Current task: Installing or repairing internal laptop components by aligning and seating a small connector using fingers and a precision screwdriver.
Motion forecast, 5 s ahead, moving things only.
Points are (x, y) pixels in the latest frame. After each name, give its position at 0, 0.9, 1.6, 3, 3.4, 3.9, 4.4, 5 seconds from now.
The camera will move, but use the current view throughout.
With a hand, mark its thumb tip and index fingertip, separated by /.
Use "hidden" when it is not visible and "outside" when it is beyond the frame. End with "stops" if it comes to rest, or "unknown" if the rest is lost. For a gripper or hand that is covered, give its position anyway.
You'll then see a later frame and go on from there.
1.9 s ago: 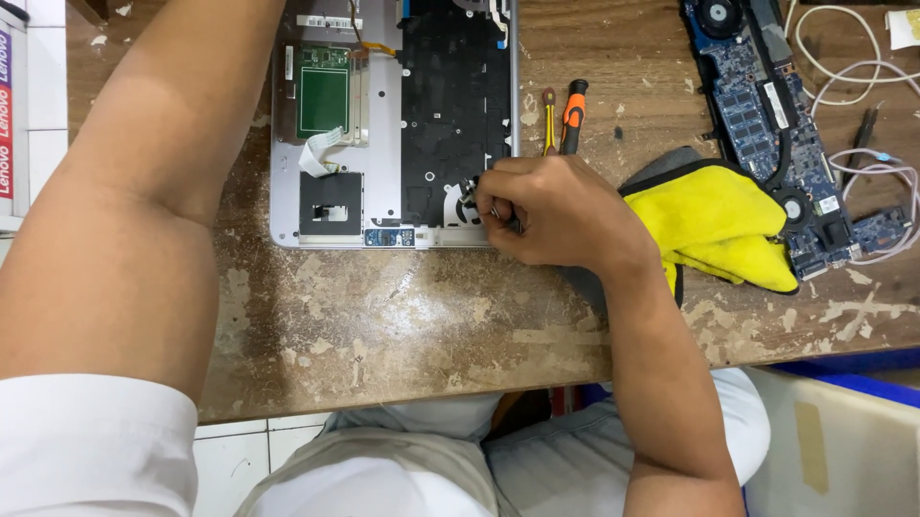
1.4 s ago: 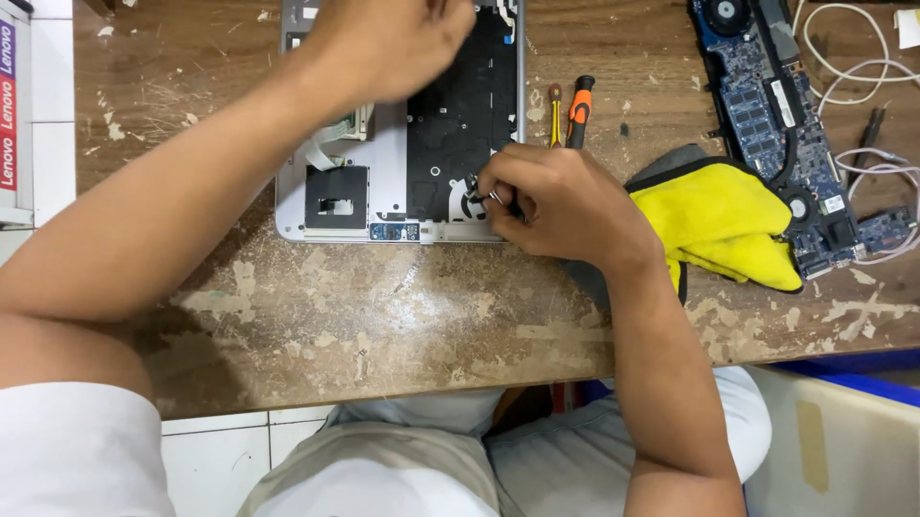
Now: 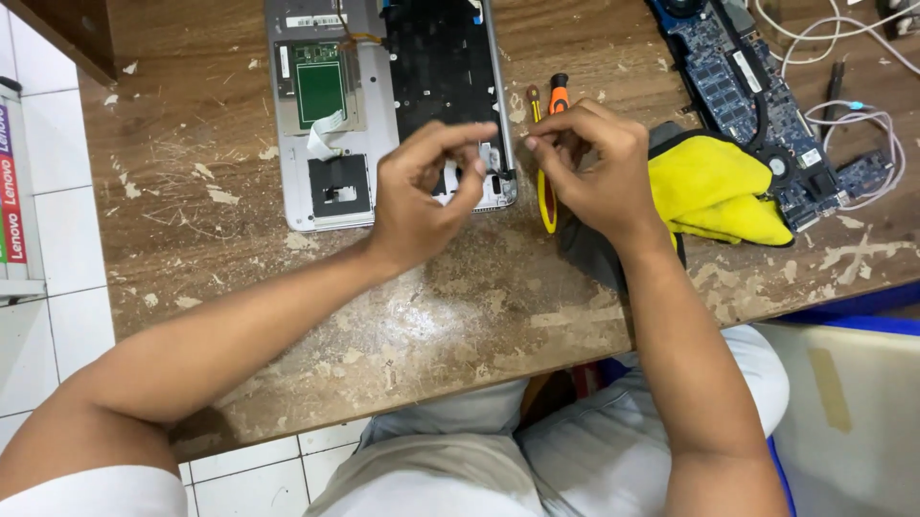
yellow and red toothbrush: (542, 175) (585, 191) (580, 210) (584, 220) (611, 194) (580, 206) (573, 223) (576, 221)
left hand: (474, 163)/(492, 137) (521, 206)/(531, 192) (520, 204)/(526, 183) (527, 211)/(536, 190) (529, 209)/(540, 190) (527, 212)/(535, 179) (517, 224)/(507, 177) (522, 215)/(507, 173)
right hand: (530, 138)/(529, 132) (585, 201)/(569, 175) (565, 200)/(561, 208) (575, 209)/(576, 220) (600, 184)/(597, 200) (562, 193)/(565, 207) (554, 214)/(558, 224) (563, 211)/(564, 221)

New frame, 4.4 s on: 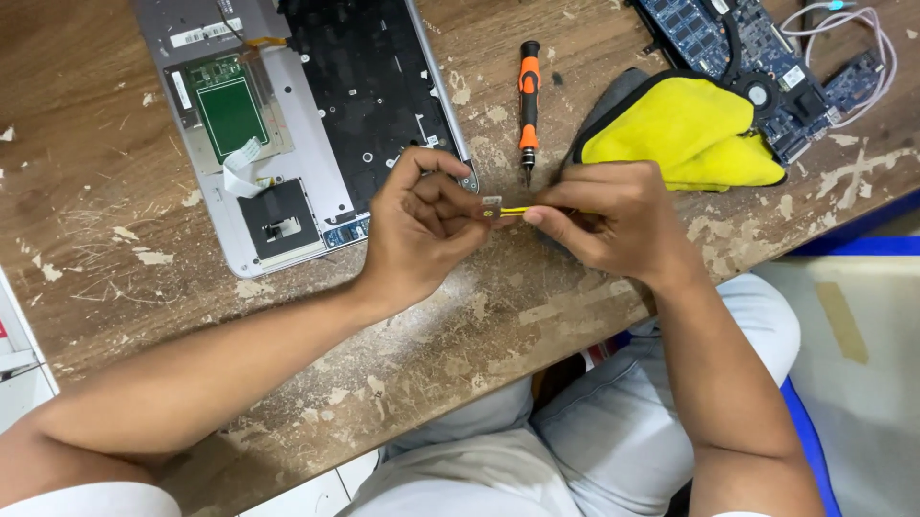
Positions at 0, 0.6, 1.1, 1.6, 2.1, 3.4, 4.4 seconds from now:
yellow and red toothbrush: (545, 211) (549, 209) (556, 181) (550, 200) (538, 203) (528, 214) (525, 220)
small silver metal connector piece: (492, 204) (493, 201) (496, 200) (487, 189) (476, 202) (473, 207) (468, 210)
left hand: (485, 223)/(463, 174) (488, 213)/(462, 169) (491, 213)/(460, 176) (485, 201)/(474, 157) (480, 219)/(486, 175) (468, 220)/(480, 187) (473, 225)/(480, 190)
right hand: (522, 205)/(530, 214) (532, 201)/(535, 210) (544, 171)/(545, 182) (531, 189)/(529, 202) (518, 195)/(516, 207) (514, 201)/(508, 221) (506, 211)/(502, 233)

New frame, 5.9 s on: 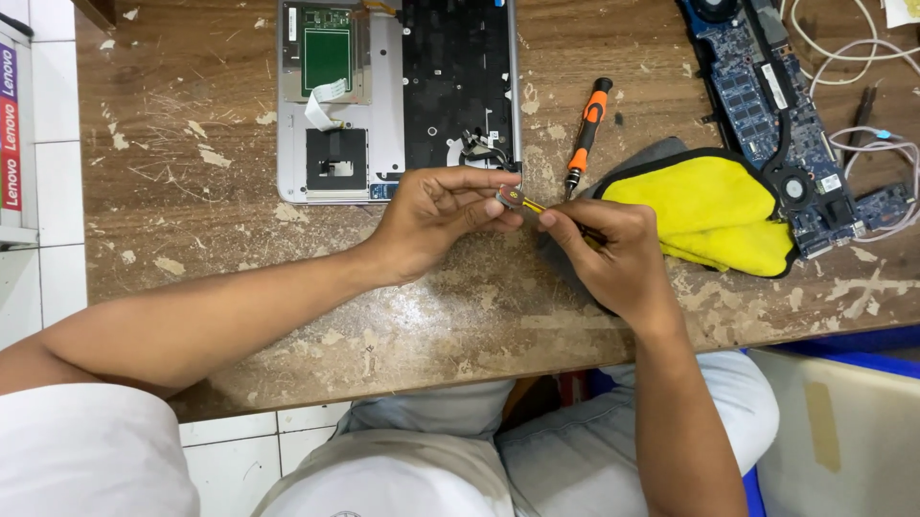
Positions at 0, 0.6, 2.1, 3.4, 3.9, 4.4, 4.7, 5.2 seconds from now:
yellow and red toothbrush: (555, 217) (559, 216) (569, 201) (558, 203) (564, 204) (562, 205) (556, 214) (556, 219)
left hand: (498, 205)/(516, 178) (494, 202)/(514, 172) (495, 200)/(512, 163) (493, 193)/(486, 156) (500, 200)/(498, 164) (493, 191)/(497, 177) (491, 185)/(499, 170) (491, 185)/(504, 167)
right hand: (545, 200)/(530, 216) (549, 200)/(533, 216) (560, 191)/(554, 199) (549, 191)/(541, 205) (561, 192)/(548, 212) (557, 192)/(547, 212) (542, 200)/(540, 216) (541, 207)/(538, 220)

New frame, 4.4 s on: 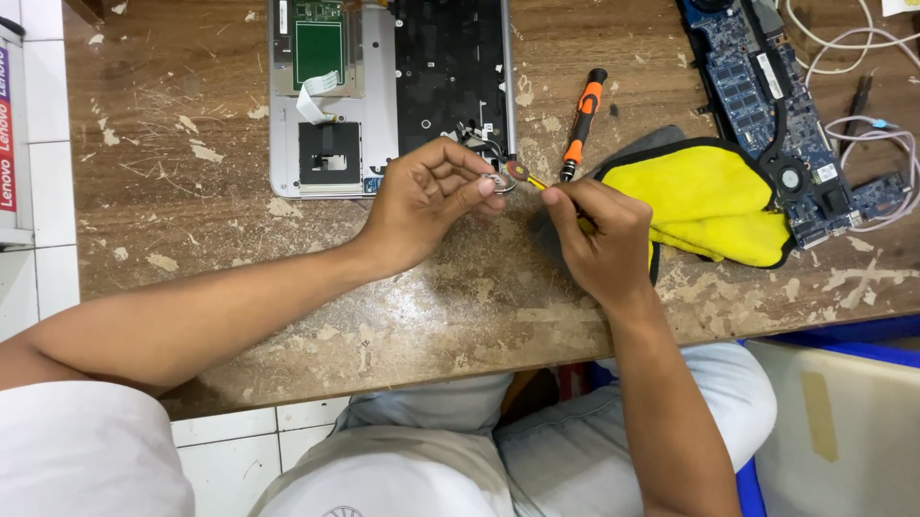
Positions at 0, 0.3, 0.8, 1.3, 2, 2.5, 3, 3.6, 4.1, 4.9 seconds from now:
left hand: (487, 184)/(491, 169) (484, 178)/(492, 162) (484, 177)/(497, 159) (490, 183)/(510, 152) (489, 184)/(508, 154) (486, 186)/(507, 162) (488, 190)/(501, 164) (489, 196)/(489, 137) (486, 191)/(482, 138) (492, 198)/(501, 159)
right hand: (551, 184)/(542, 205) (536, 192)/(534, 208) (536, 199)/(533, 213) (530, 195)/(530, 197) stops

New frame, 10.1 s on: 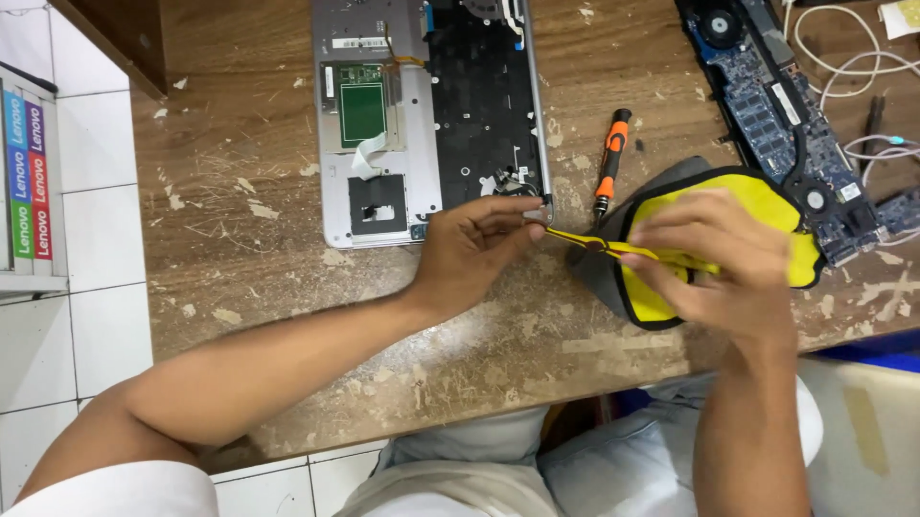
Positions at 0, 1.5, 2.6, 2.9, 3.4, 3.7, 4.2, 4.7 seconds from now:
yellow and red toothbrush: (598, 244) (608, 232) (611, 233) (613, 227) (611, 223) (615, 225) (608, 221) (604, 223)
small silver metal connector piece: (535, 215) (539, 231) (539, 238) (541, 239) (535, 234) stops
left hand: (540, 236)/(541, 205) (537, 249)/(548, 211) (536, 250)/(537, 193) (537, 251)/(535, 189) (534, 243)/(529, 187) stops
right hand: (630, 251)/(649, 246) (617, 235)/(606, 224) (615, 237)/(608, 228) (613, 230)/(610, 223) (612, 226)/(611, 222) (615, 226)/(612, 222) (606, 225)/(604, 218) (600, 231)/(598, 223)

